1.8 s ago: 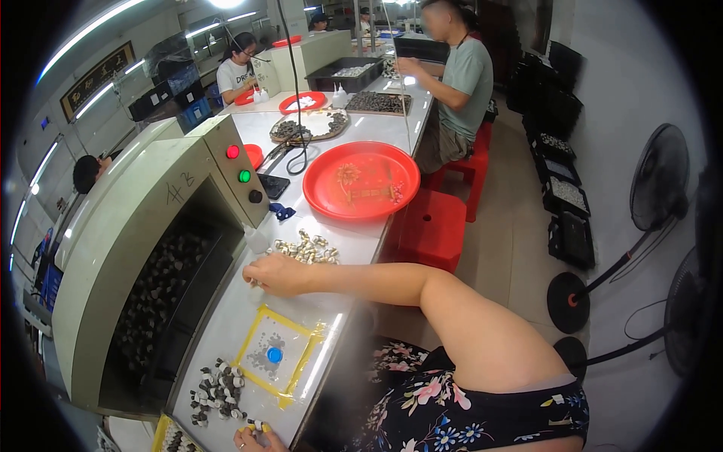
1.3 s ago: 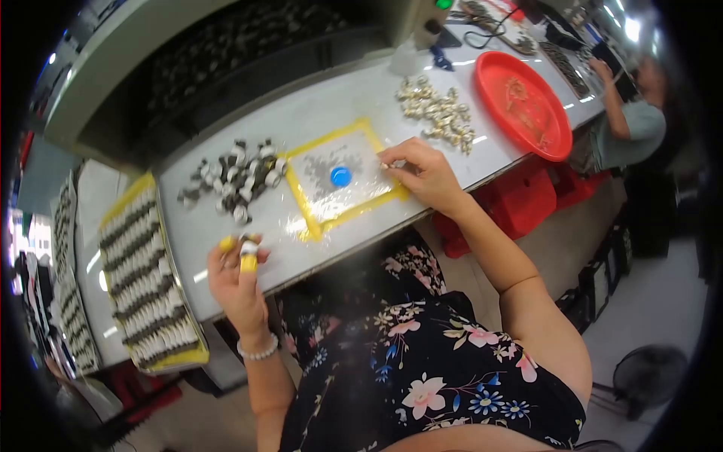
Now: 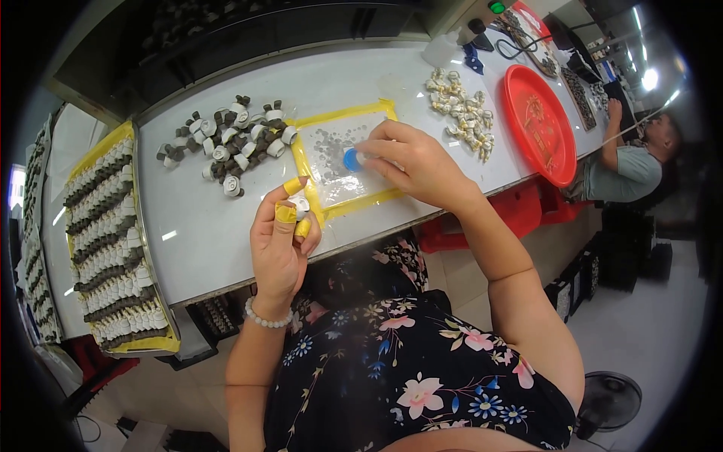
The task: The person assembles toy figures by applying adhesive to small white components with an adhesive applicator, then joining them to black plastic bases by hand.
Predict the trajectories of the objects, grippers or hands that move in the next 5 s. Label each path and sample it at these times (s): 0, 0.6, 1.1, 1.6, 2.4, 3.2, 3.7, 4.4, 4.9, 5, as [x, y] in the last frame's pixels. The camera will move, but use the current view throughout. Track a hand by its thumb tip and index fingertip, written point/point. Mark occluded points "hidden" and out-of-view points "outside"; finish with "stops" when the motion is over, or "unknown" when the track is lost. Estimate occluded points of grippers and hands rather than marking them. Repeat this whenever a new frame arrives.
black and white figure base: [298, 206] [321, 198] [335, 198] [337, 199] [351, 204] [251, 227] [194, 242] stops
white and gold figure top: [361, 158] [359, 156] [360, 153] [356, 188] [353, 197] [259, 211] [197, 223] stops
black and white figure base: [232, 186] [232, 186] [232, 186] [232, 186] [232, 186] [232, 186] [275, 201] [319, 200] [329, 194] [331, 194]
white and gold figure top: hidden hidden hidden hidden hidden [417, 163] [407, 169] [377, 163] [355, 157] [358, 156]
left hand: [282, 205]/[304, 185] [309, 206]/[317, 186] [329, 209]/[325, 183] [332, 213]/[327, 189] [337, 219]/[333, 200] [234, 213]/[216, 193] [273, 223]/[269, 191] [317, 215]/[309, 188] [324, 209]/[318, 184] [325, 210]/[319, 184]
right hand: [374, 165]/[365, 151] [369, 161]/[358, 144] [371, 159]/[358, 143] [366, 195]/[351, 178] [370, 205]/[356, 187] [428, 169]/[421, 151] [409, 178]/[402, 152] [389, 169]/[379, 153] [366, 163]/[353, 151] [368, 163]/[355, 150]

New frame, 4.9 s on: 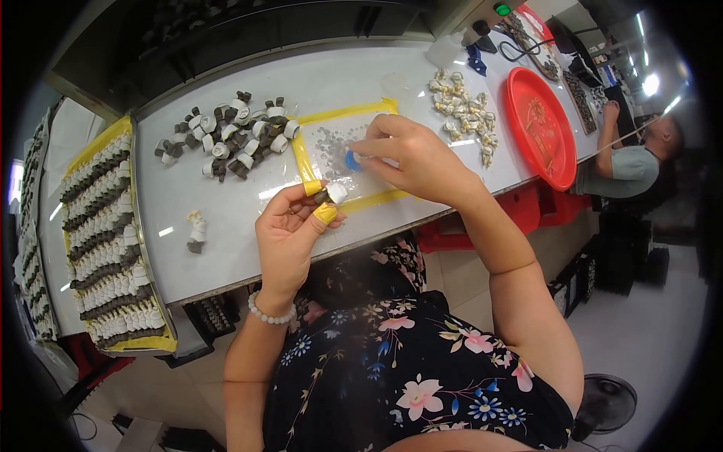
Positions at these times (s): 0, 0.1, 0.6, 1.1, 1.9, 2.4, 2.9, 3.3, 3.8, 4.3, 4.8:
black and white figure base: [332, 193] [334, 194] [332, 194] [334, 198] [221, 243] hidden hidden hidden [204, 239] stops
white and gold figure top: [358, 156] [361, 155] [357, 167] [348, 190] [222, 223] hidden hidden hidden [208, 221] stops
black and white figure base: [214, 169] [214, 169] [214, 169] [214, 169] [214, 169] [220, 167] [249, 187] [268, 186] [325, 193] [332, 201] [293, 227]
white and gold figure top: hidden hidden hidden hidden [450, 126] [409, 148] [364, 155] [363, 153] [355, 172] [344, 192] [306, 213]
black and white figure base: [241, 165] [241, 165] [241, 165] [241, 165] [241, 165] [241, 165] [266, 180] stops
left hand: [326, 208]/[321, 183] [327, 209]/[321, 183] [326, 208]/[321, 185] [327, 209]/[323, 190] [225, 255]/[213, 246] [219, 185]/[207, 159] [250, 205]/[246, 179] [267, 207]/[260, 180] [314, 210]/[313, 184] [323, 212]/[322, 193] [292, 242]/[284, 226]
right hand: [370, 162]/[356, 150] [371, 162]/[358, 149] [372, 178]/[356, 156] [361, 202]/[342, 180] [454, 131]/[453, 121] [417, 156]/[413, 135] [373, 160]/[364, 148] [374, 158]/[362, 145] [367, 180]/[353, 157] [359, 201]/[342, 182] [409, 164]/[404, 146]

